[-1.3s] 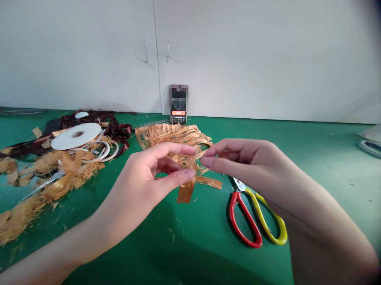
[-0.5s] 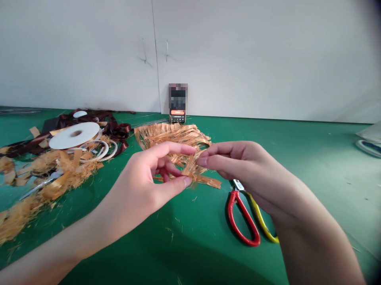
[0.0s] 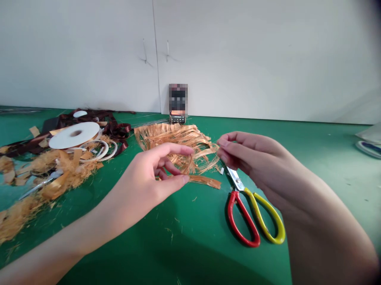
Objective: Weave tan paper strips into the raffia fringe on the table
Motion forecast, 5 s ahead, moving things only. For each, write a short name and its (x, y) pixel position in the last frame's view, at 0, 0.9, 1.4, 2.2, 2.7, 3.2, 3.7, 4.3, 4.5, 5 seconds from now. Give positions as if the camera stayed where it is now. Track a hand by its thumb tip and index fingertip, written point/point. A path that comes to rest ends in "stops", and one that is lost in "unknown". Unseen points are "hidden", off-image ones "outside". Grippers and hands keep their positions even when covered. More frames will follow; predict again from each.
fraying tan ribbon strip: (192, 162) (177, 169) (179, 163) (172, 157) (177, 154) (177, 151) (174, 147) (181, 158) (180, 157) (178, 157)
left hand: (189, 173)/(192, 154) (180, 162)/(181, 153) (174, 157)/(177, 154) (160, 155)/(170, 155) (167, 154)/(174, 154) (165, 147)/(174, 151) (156, 145)/(168, 149) (167, 152)/(172, 164) (166, 151)/(170, 163) (160, 151)/(169, 164)
right hand: (217, 142)/(220, 154) (222, 144)/(233, 145) (197, 165)/(201, 167) (220, 135)/(240, 150) (240, 137)/(237, 157) (234, 123)/(235, 148) (216, 137)/(218, 149) (211, 143)/(203, 132) (212, 135)/(211, 146) (241, 109)/(238, 138)

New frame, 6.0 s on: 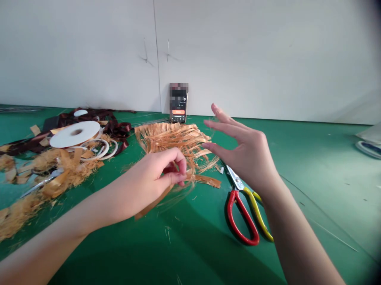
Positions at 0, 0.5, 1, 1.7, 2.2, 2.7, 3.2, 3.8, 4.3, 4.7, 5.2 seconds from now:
fraying tan ribbon strip: (175, 184) (175, 169) (171, 154) (171, 155) (170, 155) (174, 155) (174, 160) (176, 162) (175, 161) (179, 153) (181, 166)
left hand: (180, 170)/(180, 177) (176, 164)/(177, 162) (157, 148)/(168, 152) (155, 152)/(168, 153) (156, 149)/(168, 153) (158, 150)/(169, 154) (160, 155)/(171, 161) (160, 157)/(172, 164) (168, 159)/(174, 154) (169, 149)/(169, 144) (173, 163)/(180, 163)
right hand: (207, 144)/(202, 125) (239, 108)/(242, 139) (216, 145)/(209, 166) (205, 141)/(208, 152) (227, 117)/(246, 147) (208, 130)/(200, 153) (237, 131)/(221, 108) (206, 134)/(206, 152) (244, 111)/(211, 128) (199, 154)/(200, 151) (240, 126)/(221, 97)

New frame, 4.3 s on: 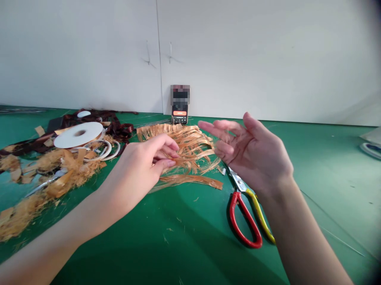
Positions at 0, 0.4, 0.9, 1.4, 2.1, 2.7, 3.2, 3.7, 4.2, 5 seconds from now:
fraying tan ribbon strip: (178, 162) (182, 154) (184, 167) (182, 173) (176, 161) (180, 165) (179, 187) (178, 196) (175, 198) (171, 198)
left hand: (171, 160)/(177, 155) (172, 150)/(172, 145) (176, 164)/(184, 164) (172, 167)/(181, 168) (165, 154)/(173, 153) (179, 157)/(184, 149) (168, 195)/(179, 191) (170, 201)/(174, 203) (167, 202)/(166, 209) (163, 206)/(160, 213)
right hand: (247, 113)/(214, 129) (202, 155)/(203, 153) (243, 128)/(224, 100) (249, 106)/(234, 143) (230, 123)/(234, 172) (223, 141)/(218, 122) (209, 177)/(214, 186) (244, 168)/(243, 187) (215, 175)/(215, 193) (209, 180)/(212, 194)

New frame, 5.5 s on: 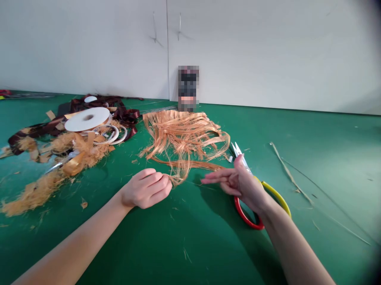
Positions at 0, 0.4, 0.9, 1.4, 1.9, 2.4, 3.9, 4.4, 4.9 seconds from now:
fraying tan ribbon strip: (176, 179) (178, 175) (178, 175) (176, 175) (174, 175) (174, 174) (181, 178) (168, 141) (186, 205)
left hand: (170, 182)/(170, 185) (168, 187)/(172, 193) (168, 187)/(170, 193) (164, 182)/(167, 191) (159, 178)/(164, 194) (162, 180)/(165, 193) (167, 182)/(176, 178) (150, 141)/(165, 135) (182, 222)/(185, 219)
right hand: (237, 153)/(209, 177) (250, 156)/(233, 151) (229, 159)/(235, 179) (239, 159)/(214, 155) (227, 160)/(218, 175) (218, 174)/(214, 152) (209, 173)/(210, 175) (211, 171)/(205, 174) (216, 169)/(214, 175)

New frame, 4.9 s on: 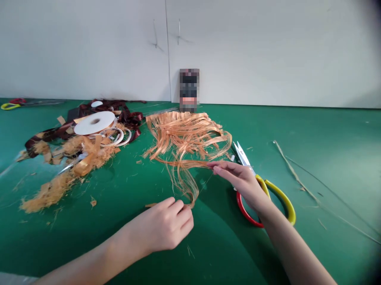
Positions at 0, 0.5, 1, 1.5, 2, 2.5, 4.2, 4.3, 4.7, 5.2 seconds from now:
fraying tan ribbon strip: (188, 202) (179, 169) (181, 169) (178, 172) (175, 169) (176, 171) (176, 174) (173, 170) (167, 163) (170, 169)
left hand: (185, 218)/(187, 216) (180, 180)/(181, 183) (173, 175)/(174, 180) (172, 179)/(173, 181) (169, 177)/(169, 179) (169, 179)/(169, 181) (168, 177)/(169, 180) (164, 173)/(165, 176) (154, 161)/(157, 168) (161, 172)/(162, 177)
right hand: (216, 167)/(215, 174) (223, 168)/(218, 168) (239, 153)/(229, 171) (220, 170)/(212, 169) (224, 162)/(225, 167) (235, 152)/(243, 165) (235, 154)/(211, 184) (232, 155)/(216, 188) (222, 165)/(234, 189) (240, 149)/(243, 167)

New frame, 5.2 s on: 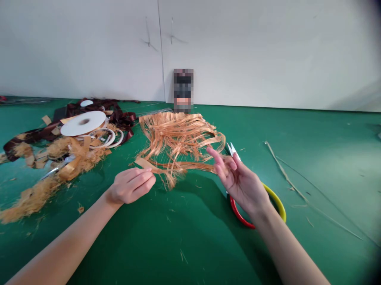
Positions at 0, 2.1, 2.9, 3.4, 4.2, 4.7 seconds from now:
fraying tan ribbon strip: (162, 172) (167, 181) (165, 172) (148, 183) stops
left hand: (152, 176)/(154, 181) (158, 186)/(158, 189) (154, 172)/(155, 178) (156, 174)/(163, 170) (179, 212)/(179, 213) (165, 207)/(168, 207)
right hand: (232, 151)/(235, 169) (208, 176)/(217, 191) (257, 150)/(258, 165) (211, 179)/(209, 169) (176, 229)/(178, 200) (167, 233)/(164, 199)

